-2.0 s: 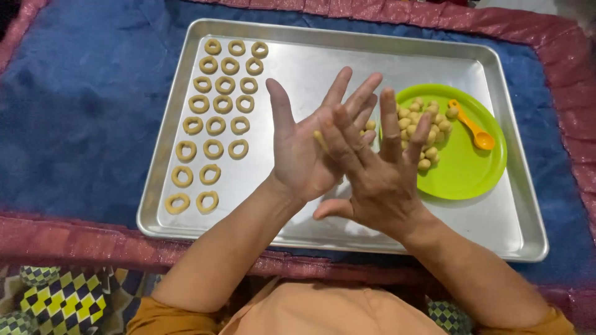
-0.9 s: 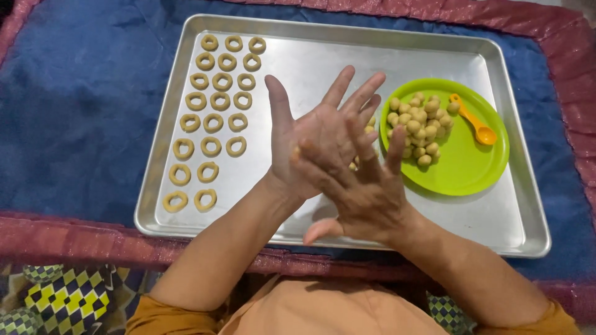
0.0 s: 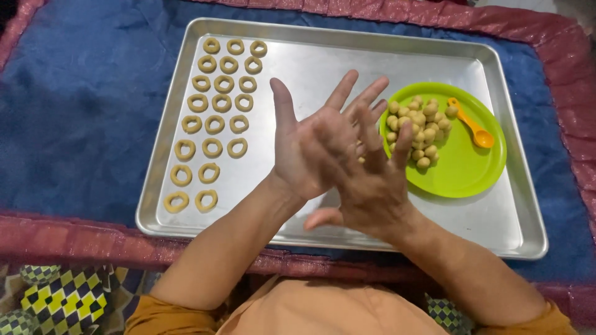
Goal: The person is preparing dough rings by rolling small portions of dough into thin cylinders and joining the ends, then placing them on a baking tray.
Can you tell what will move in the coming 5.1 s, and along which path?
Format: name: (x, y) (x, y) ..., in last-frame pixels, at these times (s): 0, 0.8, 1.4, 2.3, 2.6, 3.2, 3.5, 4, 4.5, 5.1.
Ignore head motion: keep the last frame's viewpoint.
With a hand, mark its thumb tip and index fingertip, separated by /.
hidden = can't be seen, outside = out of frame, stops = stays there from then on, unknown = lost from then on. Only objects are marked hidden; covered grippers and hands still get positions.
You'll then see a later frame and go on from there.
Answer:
small yellow dough piece: hidden (316, 136) (324, 140) (382, 123) (365, 105) (359, 120) (363, 122) (357, 125) (264, 139) (233, 169)
left hand: (266, 87)/(355, 69) (264, 87)/(356, 67) (267, 87)/(362, 69) (371, 127)/(374, 129) (366, 111)/(367, 105) (342, 112)/(348, 93) (350, 120)/(362, 106) (350, 119)/(362, 108) (259, 134)/(257, 118) (230, 164)/(225, 154)
right hand: (298, 226)/(300, 138) (308, 222)/(315, 127) (314, 215)/(320, 121) (384, 119)/(384, 113) (363, 127)/(367, 109) (372, 118)/(371, 110) (372, 118)/(373, 110) (365, 116)/(366, 110) (272, 131)/(272, 124) (240, 164)/(245, 159)

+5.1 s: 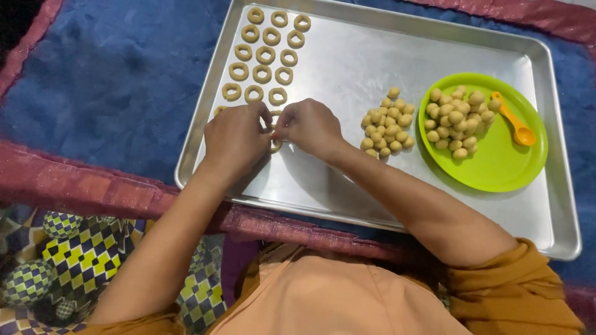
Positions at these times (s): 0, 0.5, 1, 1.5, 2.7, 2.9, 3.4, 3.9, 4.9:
small yellow dough piece: hidden hidden hidden (384, 109) (371, 112) (361, 124) (372, 130) (386, 118) (385, 134)
left hand: (269, 136)/(264, 126) (287, 85)/(279, 50) (336, 36)/(403, 13) (317, 49)/(410, 23) (326, 58)/(410, 32) (321, 54)/(411, 33) (328, 51)/(419, 37) (332, 54)/(424, 44) (333, 55)/(423, 43)
right hand: (277, 137)/(282, 133) (375, 108)/(368, 101) (383, 132)/(375, 112) (364, 184)/(382, 98) (349, 191)/(368, 110) (342, 214)/(353, 131) (344, 214)/(351, 135) (365, 185)/(382, 100) (346, 207)/(355, 124)

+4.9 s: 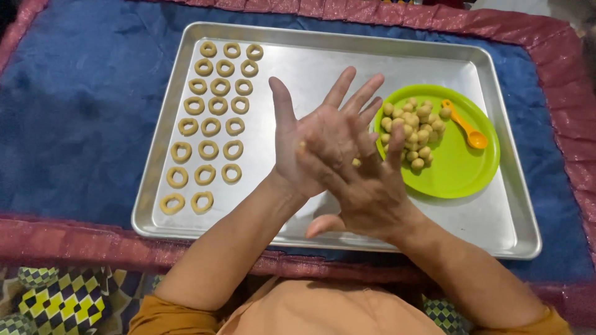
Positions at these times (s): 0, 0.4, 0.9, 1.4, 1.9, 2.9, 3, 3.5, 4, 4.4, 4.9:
small yellow dough piece: (329, 154) (325, 137) (320, 133) (317, 134) (319, 133) (340, 143) (345, 138) (369, 112) (349, 113) (362, 124) (359, 127)
left hand: (267, 85)/(353, 66) (267, 84)/(353, 67) (266, 83)/(352, 65) (269, 84)/(356, 66) (272, 85)/(358, 69) (301, 87)/(374, 76) (317, 92)/(376, 86) (370, 121)/(371, 109) (351, 100)/(343, 79) (352, 118)/(358, 104) (357, 124)/(368, 112)
right hand: (302, 230)/(300, 147) (306, 202)/(316, 119) (307, 204)/(313, 120) (315, 215)/(312, 123) (308, 214)/(319, 118) (334, 158)/(337, 122) (338, 147)/(341, 137) (382, 111)/(378, 95) (371, 128)/(374, 114) (378, 117)/(379, 105) (372, 120)/(376, 108)

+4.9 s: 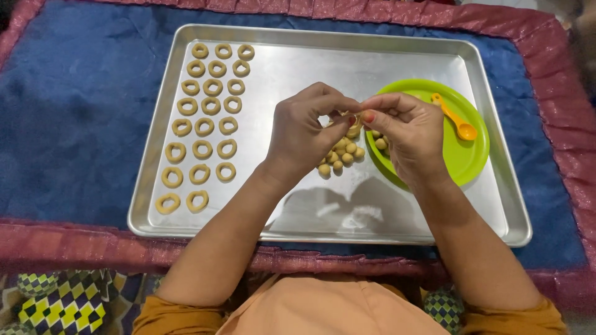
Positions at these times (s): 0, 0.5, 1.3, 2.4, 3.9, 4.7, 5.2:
small yellow dough piece: (353, 121) (297, 134) (227, 194) (235, 191) stops
small yellow dough piece: hidden hidden (340, 108) (340, 108) (340, 108) (337, 115) (323, 121)
left hand: (350, 117)/(360, 106) (291, 132)/(291, 111) (215, 191)/(212, 174) (316, 118)/(319, 109) (309, 91)/(320, 65) (280, 63)/(306, 62) (247, 70)/(312, 43)
right hand: (365, 113)/(369, 102) (297, 130)/(299, 115) (224, 188)/(225, 180) (341, 147)/(344, 136) (330, 109)/(333, 100) (332, 109)/(334, 98) (306, 208)/(292, 126)

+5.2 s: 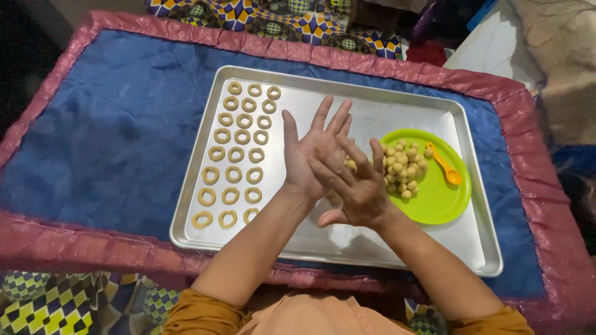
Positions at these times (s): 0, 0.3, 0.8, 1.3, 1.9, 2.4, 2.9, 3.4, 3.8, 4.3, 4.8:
small yellow dough piece: (330, 152) (322, 155) (309, 160) (317, 153) hidden hidden (309, 155) (310, 159) (305, 163) (323, 155) (321, 154)
left hand: (276, 114)/(329, 93) (272, 115)/(328, 92) (275, 113)/(325, 93) (281, 110)/(337, 92) (279, 112)/(329, 99) (277, 114)/(327, 98) (279, 115)/(332, 98) (283, 114)/(339, 99) (279, 113)/(332, 99) (286, 111)/(339, 97) (286, 112)/(342, 98)
right hand: (318, 231)/(309, 160) (321, 213)/(318, 149) (318, 231)/(311, 162) (324, 218)/(322, 147) (315, 231)/(311, 153) (311, 230)/(311, 153) (312, 218)/(316, 145) (314, 225)/(316, 148) (312, 230)/(309, 161) (316, 210)/(326, 137) (318, 213)/(327, 135)

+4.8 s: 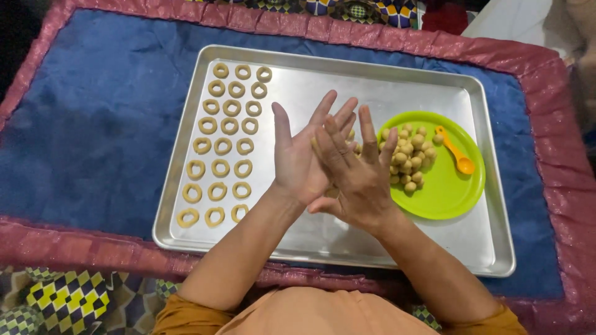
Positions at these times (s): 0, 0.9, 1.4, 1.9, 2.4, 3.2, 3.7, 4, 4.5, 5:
right hand: (304, 216)/(314, 131) (295, 227)/(300, 143) (308, 215)/(320, 128) (309, 205)/(319, 128) (299, 230)/(300, 147) (305, 223)/(302, 140) (300, 219)/(304, 139) (305, 200)/(318, 125) (301, 207)/(310, 128) (301, 209)/(311, 127)

